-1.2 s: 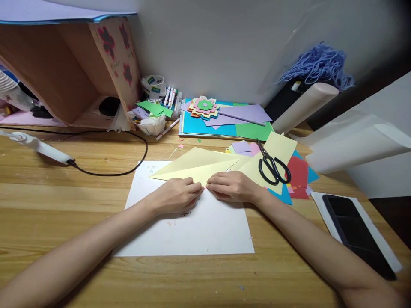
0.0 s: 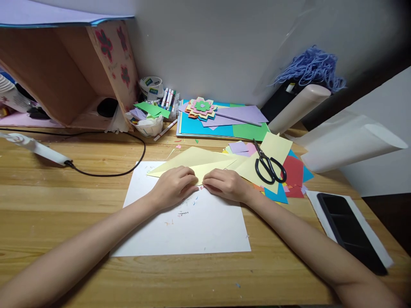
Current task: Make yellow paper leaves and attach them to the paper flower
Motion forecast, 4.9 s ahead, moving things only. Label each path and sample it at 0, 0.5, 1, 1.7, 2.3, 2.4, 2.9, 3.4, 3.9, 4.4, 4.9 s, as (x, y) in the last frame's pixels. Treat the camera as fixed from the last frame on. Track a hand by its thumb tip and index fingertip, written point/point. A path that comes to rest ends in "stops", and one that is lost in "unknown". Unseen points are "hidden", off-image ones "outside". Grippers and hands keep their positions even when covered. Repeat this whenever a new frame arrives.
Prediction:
yellow diamond-shaped paper: (199, 164) (198, 168) (199, 172) (201, 176) (199, 176) (199, 177) (198, 177) (206, 221) (199, 209) stops
left hand: (198, 188)/(196, 183) (198, 184)/(199, 184) (201, 184)/(202, 187) (200, 185)/(202, 188) (199, 191)/(204, 188) (200, 191)/(204, 189) (197, 191)/(198, 192) (200, 193)/(199, 202) (190, 189)/(195, 187) (189, 190)/(194, 189) (188, 191)/(195, 187)

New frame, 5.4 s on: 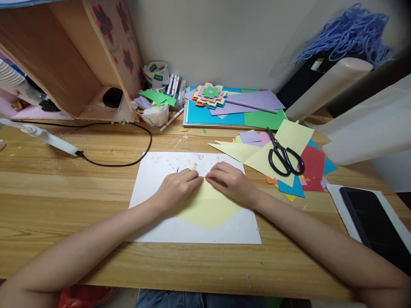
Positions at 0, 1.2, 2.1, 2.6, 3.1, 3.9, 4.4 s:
yellow diamond-shaped paper: (207, 200) (207, 201) (206, 201) (206, 202) (211, 190) (207, 163) (209, 163)
left hand: (196, 182)/(201, 181) (198, 186)/(196, 187) (200, 179)/(199, 177) (200, 180)/(198, 180) (202, 186)/(208, 184) (205, 186)/(203, 187) (205, 184)/(204, 184)
right hand: (210, 180)/(207, 181) (214, 181)/(208, 180) (209, 181)/(210, 177) (208, 181)/(210, 180) (226, 181)/(219, 185) (215, 185)/(213, 187) (216, 184)/(216, 185)

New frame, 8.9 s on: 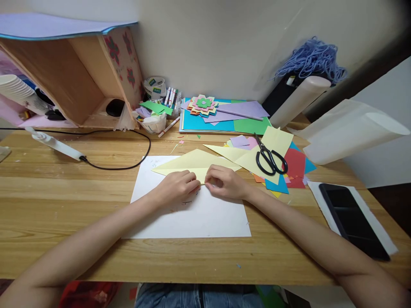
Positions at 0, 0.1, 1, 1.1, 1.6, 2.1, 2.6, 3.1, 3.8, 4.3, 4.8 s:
yellow diamond-shaped paper: (200, 166) (200, 166) (201, 202) (200, 201) (199, 201) (201, 202) (202, 202) (202, 203) (201, 201) (201, 198) (199, 159)
left hand: (197, 187)/(197, 186) (197, 186)/(196, 186) (198, 180)/(198, 183) (196, 179)/(196, 183) (191, 182)/(191, 185) (193, 187)/(191, 191) (195, 188)/(190, 195) (194, 190)/(190, 196) (195, 182)/(193, 181) (197, 180)/(197, 180) (196, 184)/(202, 182)
right hand: (210, 184)/(208, 185) (210, 183)/(208, 184) (207, 180)/(205, 182) (205, 179)/(203, 181) (204, 180)/(202, 184) (206, 184)/(206, 186) (208, 183)/(215, 188) (205, 186)/(204, 186) (202, 183)/(200, 181) (205, 178)/(204, 180) (211, 180)/(206, 184)

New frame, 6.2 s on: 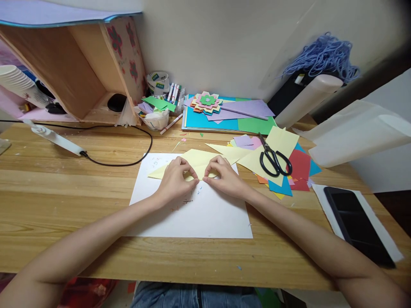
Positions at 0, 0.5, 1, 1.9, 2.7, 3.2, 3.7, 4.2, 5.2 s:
yellow diamond-shaped paper: (198, 163) (198, 164) (198, 164) (199, 165) (199, 165) (201, 164) (199, 161) (199, 162) (200, 192)
left hand: (198, 179)/(197, 178) (198, 180)/(198, 182) (198, 180)/(195, 180) (187, 183)/(195, 176) (186, 184)/(195, 178) (182, 185)/(196, 178) (200, 187)/(202, 181) (196, 180)/(198, 181) (195, 174)/(197, 176)
right hand: (205, 178)/(206, 177) (207, 180)/(206, 180) (206, 179)/(210, 179) (213, 176)/(211, 176) (211, 184)/(204, 185) (220, 181)/(214, 183) (211, 179)/(209, 180) (213, 175)/(211, 176) (206, 173)/(203, 175)

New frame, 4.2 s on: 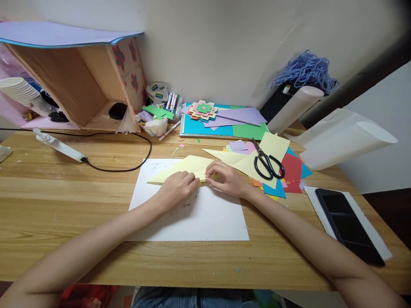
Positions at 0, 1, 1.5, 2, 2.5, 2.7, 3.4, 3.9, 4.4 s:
yellow diamond-shaped paper: (196, 167) (198, 196) (199, 197) (200, 198) (201, 199) (201, 198) (199, 198) stops
left hand: (194, 184)/(196, 185) (192, 178)/(194, 180) (188, 183)/(190, 184) (190, 188)/(192, 187) (190, 191)/(193, 185) (189, 190)/(194, 179) (187, 195)/(195, 179) (186, 194)/(189, 180) (174, 187)/(178, 191)
right hand: (210, 179)/(208, 180) (203, 177)/(200, 179) (202, 179)/(201, 181) (204, 181)/(203, 184) (205, 182)/(209, 186) (207, 180)/(212, 185) (208, 179)/(206, 179) (209, 178)/(209, 184) (212, 175)/(217, 182)

